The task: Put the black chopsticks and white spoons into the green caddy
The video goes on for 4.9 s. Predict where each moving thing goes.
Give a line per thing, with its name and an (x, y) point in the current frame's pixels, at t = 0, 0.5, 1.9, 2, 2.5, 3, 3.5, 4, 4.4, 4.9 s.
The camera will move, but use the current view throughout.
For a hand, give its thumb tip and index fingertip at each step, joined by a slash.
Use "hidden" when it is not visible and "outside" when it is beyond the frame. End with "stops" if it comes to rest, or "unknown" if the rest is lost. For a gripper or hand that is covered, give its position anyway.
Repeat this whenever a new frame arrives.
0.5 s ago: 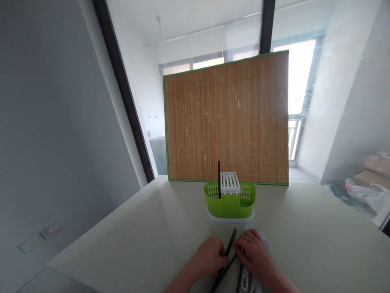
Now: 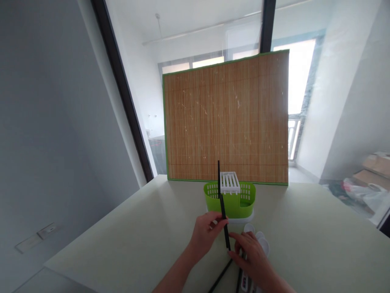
black chopsticks: (225, 222) (232, 231) (217, 179) stops
black chopsticks: (239, 279) (239, 279) (239, 279) (239, 279) (239, 279) (217, 257) (213, 250) (240, 245) (242, 245) (230, 241)
left hand: (226, 221)/(227, 221) (233, 233)/(236, 231) (217, 178)/(217, 177) (217, 179)/(217, 176) (218, 247)/(217, 230) (200, 272)/(208, 267) (200, 269)/(204, 264) (234, 261)/(239, 258) (238, 256)/(242, 258) (233, 254)/(235, 256)
right hand: (231, 252)/(228, 238) (231, 248)/(235, 254) (236, 245)/(232, 248) (236, 246)/(232, 249) (239, 242)/(234, 244) (239, 243)/(234, 245) (237, 246)/(233, 249) (239, 248)/(234, 246) (240, 253)/(234, 248) (233, 261)/(231, 263)

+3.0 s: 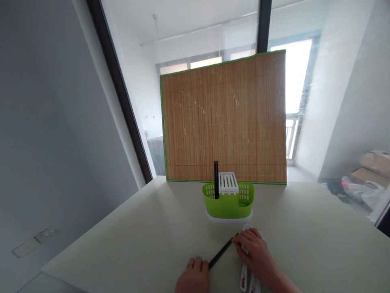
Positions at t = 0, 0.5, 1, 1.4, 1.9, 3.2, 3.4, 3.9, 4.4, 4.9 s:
black chopsticks: (216, 258) (212, 251) (239, 245) (241, 246) (228, 241) (223, 245) (216, 232) (207, 174) (210, 177) (213, 180)
left hand: (199, 273)/(207, 267) (199, 270)/(204, 265) (233, 262)/(238, 258) (237, 257)/(240, 258) (232, 255)/(234, 256) (225, 254)/(228, 251) (218, 238)/(220, 236) (209, 175)/(206, 174) unknown
right hand: (238, 243)/(233, 245) (236, 246)/(232, 249) (237, 249)/(233, 246) (238, 254)/(233, 248) (232, 261)/(230, 263) (229, 273)/(231, 272) (229, 266)/(227, 260) (233, 254)/(229, 252) (233, 256)/(230, 258) (234, 256)/(231, 258)

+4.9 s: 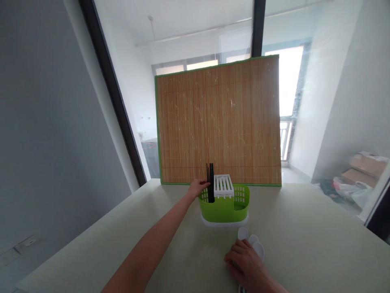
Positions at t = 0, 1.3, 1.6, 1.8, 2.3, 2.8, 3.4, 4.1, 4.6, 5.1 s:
white spoon: (243, 234) (243, 234) (237, 264) (233, 266) (224, 264) (229, 247) (233, 243) (204, 189) (201, 189) (201, 191)
white spoon: (253, 240) (253, 240) (253, 240) (253, 240) (253, 240) (253, 240) (253, 240) (253, 240) (253, 240) (243, 269)
left hand: (210, 184)/(210, 185) (220, 223)/(222, 219) (245, 243)/(243, 241) (242, 242)/(239, 241) (240, 241)/(240, 233) (235, 228)/(235, 230) (226, 237)/(227, 238) (201, 183)/(200, 185) (199, 186)/(196, 180) (207, 202)/(209, 196)
right hand: (230, 263)/(227, 265) (239, 242)/(235, 243) (242, 239)/(238, 238) (241, 239)/(238, 239) (241, 243)/(236, 242) (241, 242)/(240, 243) (233, 252)/(232, 251) (238, 247)/(232, 240) (243, 242)/(238, 238) (248, 240)/(248, 239)

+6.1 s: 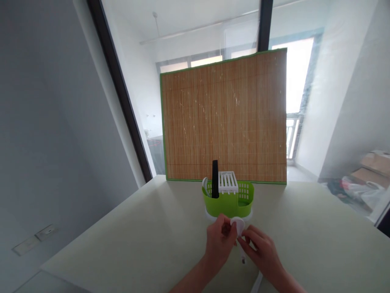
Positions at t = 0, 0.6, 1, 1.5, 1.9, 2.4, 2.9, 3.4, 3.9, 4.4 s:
white spoon: (239, 234) (225, 218) (211, 180) (210, 180) (211, 185) stops
white spoon: (258, 281) (258, 281) (258, 281) (258, 281) (258, 281) (258, 281) (258, 281) (259, 266) (233, 243) (232, 243)
left hand: (236, 225)/(233, 231) (215, 210)/(215, 210) (201, 168)/(198, 171) (203, 171)/(201, 173) (208, 180)/(208, 179) (206, 179)/(205, 180) (202, 185)/(199, 176) (245, 248)/(242, 242) (245, 247)/(241, 246) (239, 243)/(240, 241)
right hand: (241, 239)/(241, 237) (239, 243)/(237, 241) (240, 241)/(237, 242) (240, 243)/(237, 245) (241, 242)/(238, 244) (241, 243)/(238, 245) (252, 234)/(251, 233) (267, 250)/(268, 250) (253, 230)/(249, 225) (240, 242)/(235, 238)

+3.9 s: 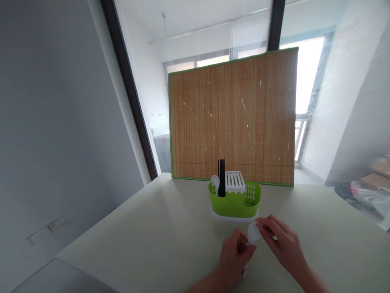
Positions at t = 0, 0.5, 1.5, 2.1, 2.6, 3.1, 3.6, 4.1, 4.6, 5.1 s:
green utensil caddy: (235, 201) (235, 201) (235, 201) (235, 201) (235, 201) (235, 201) (235, 201) (237, 202) (277, 202) (316, 201)
white spoon: (251, 240) (247, 240) (215, 179) (215, 183) (214, 183) (297, 179) stops
left hand: (253, 247)/(248, 245) (247, 242)/(248, 241) (206, 177)/(205, 175) (212, 177)/(210, 176) (212, 180)/(210, 177) (227, 233)/(220, 242) (233, 247)/(227, 251) (232, 246)/(226, 251) (231, 244)/(225, 250) (231, 242)/(224, 250)
right hand: (262, 230)/(258, 225) (248, 241)/(243, 237) (249, 241)/(245, 241) (247, 244)/(244, 245) (246, 245)/(243, 246) (247, 242)/(244, 243) (253, 211)/(252, 204) (247, 209)/(252, 210) (292, 210)/(296, 212) (334, 211)/(337, 212)

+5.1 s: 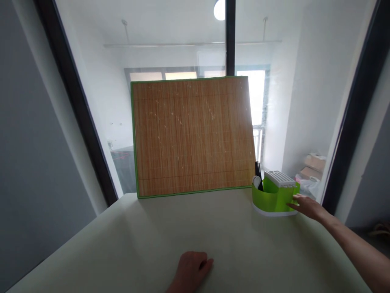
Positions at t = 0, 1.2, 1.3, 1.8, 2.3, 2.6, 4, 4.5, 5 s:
green utensil caddy: (275, 198) (277, 196) (277, 196) (277, 196) (277, 196) (277, 196) (282, 196) (264, 205) (241, 212)
left hand: (210, 260)/(203, 272) (209, 260)/(203, 271) (209, 260)/(203, 271) (209, 259)/(202, 271) (209, 256)/(201, 268) (222, 236)/(220, 238) (270, 199)/(266, 195) (245, 202)/(244, 202) unknown
right hand: (287, 203)/(289, 203) (217, 267)/(219, 269) (216, 270)/(220, 273) (216, 270)/(219, 273) (216, 270)/(218, 273) (213, 271)/(217, 271) (210, 269)/(214, 269) (211, 272)/(216, 270) (216, 271)/(220, 274)

